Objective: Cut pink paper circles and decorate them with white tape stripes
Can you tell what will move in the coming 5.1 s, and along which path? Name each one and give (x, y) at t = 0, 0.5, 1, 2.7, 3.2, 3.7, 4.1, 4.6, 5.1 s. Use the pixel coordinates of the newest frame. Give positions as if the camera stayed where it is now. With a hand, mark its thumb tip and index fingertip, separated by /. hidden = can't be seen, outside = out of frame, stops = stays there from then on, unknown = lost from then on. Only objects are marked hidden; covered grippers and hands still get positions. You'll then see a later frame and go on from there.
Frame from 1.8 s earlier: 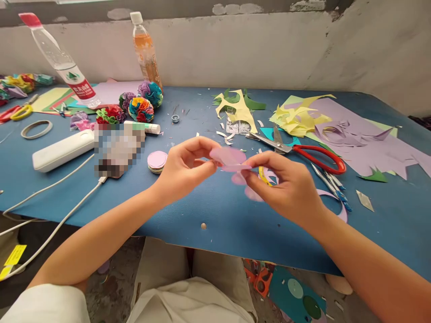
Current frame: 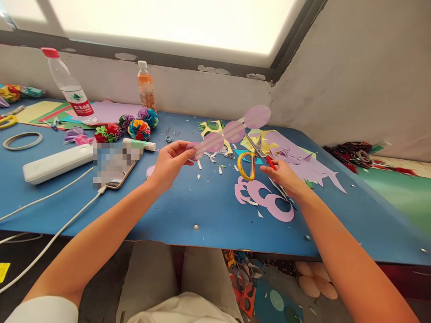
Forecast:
strip of pink paper circles with white tape stripes: (230, 134) (223, 123) (219, 123) (204, 123) (197, 117) (213, 128) (211, 124) (213, 128) (214, 131)
large scissors with red and yellow handles: (261, 156) (280, 141) (289, 139) hidden (224, 175) (227, 176) stops
left hand: (198, 149)/(196, 147) (193, 144)/(190, 142) (192, 143)/(189, 141) (190, 138)/(187, 138) (188, 138)/(182, 141) (204, 153)/(197, 154) (205, 155)/(198, 155) (203, 152)/(196, 154) (202, 153)/(195, 154)
right hand: (257, 162)/(265, 165) (338, 145)/(271, 166) (368, 172)/(272, 168) unknown

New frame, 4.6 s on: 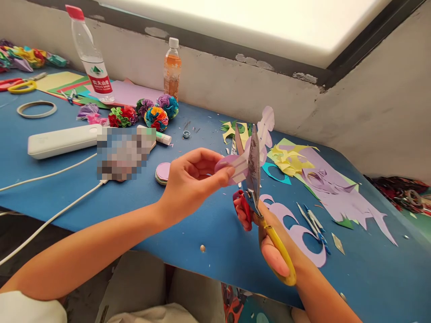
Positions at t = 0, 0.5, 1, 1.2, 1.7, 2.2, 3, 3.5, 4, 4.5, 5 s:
strip of pink paper circles with white tape stripes: (263, 136) (264, 140) (270, 139) (264, 139) (303, 159) (300, 153) (302, 160) (311, 190) (261, 184) (229, 169) (227, 174)
large scissors with red and yellow handles: (254, 200) (252, 200) (249, 201) (248, 201) (250, 200) (250, 203) (250, 203) (247, 203) (254, 191) (243, 183) (253, 198)
single pink paper circle with white stripes: hidden hidden hidden hidden (228, 167) (229, 172) (227, 170) (222, 164) (218, 156) (206, 195) (206, 195)
left hand: (240, 167)/(226, 166) (237, 168)/(225, 165) (234, 168)/(226, 165) (233, 167)/(228, 165) (237, 161)/(230, 169) (247, 167)/(227, 180) (244, 165)/(226, 176) (235, 159)/(223, 171) (228, 150)/(220, 156) (225, 180)/(219, 165) (229, 158)/(219, 160)
right hand: (243, 224)/(232, 204) (236, 224)/(231, 207) (238, 224)/(231, 204) (239, 234)/(231, 204) (231, 234)/(228, 203) (237, 241)/(228, 206) (229, 227)/(227, 208) (234, 217)/(230, 210) (277, 196)/(235, 205) (287, 192)/(228, 210) (344, 219)/(246, 243)

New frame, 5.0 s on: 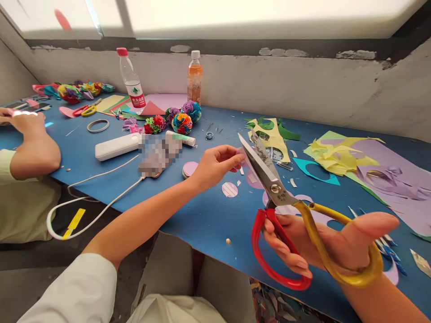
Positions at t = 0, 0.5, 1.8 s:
strip of pink paper circles with white tape stripes: (251, 172) (238, 175) (257, 180)
large scissors with red and yellow handles: (279, 194) (326, 175) (378, 186)
left hand: (252, 155)/(242, 159) (248, 155)/(240, 158) (292, 224)/(291, 204)
right hand: (392, 214)/(274, 238) (371, 214)/(290, 202) (299, 190)/(309, 193)

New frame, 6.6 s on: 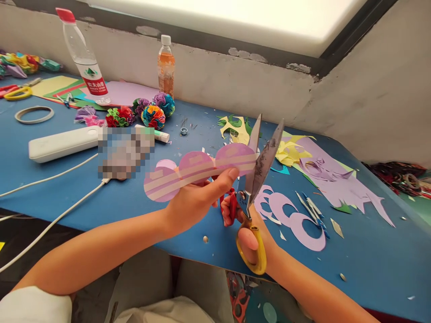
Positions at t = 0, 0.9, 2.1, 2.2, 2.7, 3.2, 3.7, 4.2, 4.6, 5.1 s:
strip of pink paper circles with white tape stripes: (197, 170) (191, 168) (222, 205) stops
large scissors with red and yellow handles: hidden (245, 200) (272, 174) (269, 177) (249, 190) (243, 191) (255, 182) (251, 184) stops
left hand: (240, 165)/(232, 190) (230, 168)/(218, 190) (233, 229)/(220, 227) (230, 228)/(208, 223) (225, 181)/(222, 183) (229, 174)/(226, 177) (216, 184)/(213, 187) (213, 186)/(212, 194) (207, 189)/(211, 195) (212, 189)/(212, 190)

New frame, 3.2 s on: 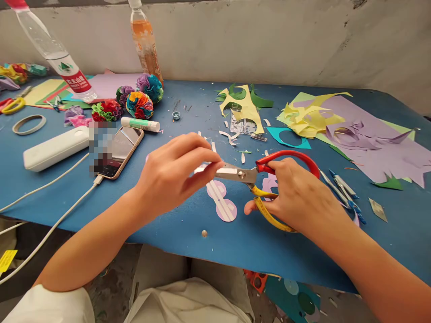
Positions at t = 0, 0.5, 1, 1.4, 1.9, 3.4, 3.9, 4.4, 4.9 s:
large scissors with red and yellow handles: (247, 176) (263, 163) (257, 167) (254, 168) (257, 167) (241, 183) (243, 183) stops
left hand: (215, 160)/(215, 164) (210, 173)/(209, 175) (212, 175)/(212, 182) (204, 178)/(211, 184) (211, 178)/(212, 178) (201, 174)/(197, 177) (202, 170)/(199, 175) (204, 167)/(204, 172) (199, 170)/(201, 175)
right hand: (242, 194)/(260, 171) (251, 181)/(268, 164) (246, 185)/(263, 169) (245, 191)/(262, 169) (248, 186)/(263, 166) (247, 192)/(262, 171) (260, 187)/(266, 171) (268, 190)/(275, 172) (265, 192)/(272, 173)

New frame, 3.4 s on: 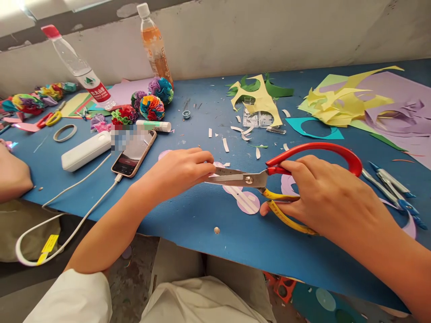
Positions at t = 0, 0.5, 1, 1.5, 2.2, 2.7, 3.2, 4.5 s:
left hand: (211, 172)/(208, 175) (212, 167)/(210, 172) (215, 164)/(215, 169) (209, 167)/(211, 172) (196, 145)/(208, 145) (197, 146)/(199, 146) (214, 166)/(213, 171) (216, 168)/(210, 173)
right hand: (262, 189)/(279, 166) (278, 184)/(285, 167) (286, 186)/(296, 166) (283, 189)/(292, 168) (281, 190)/(296, 168) (279, 186)/(294, 169) (278, 187)/(292, 169) (284, 189)/(291, 182)

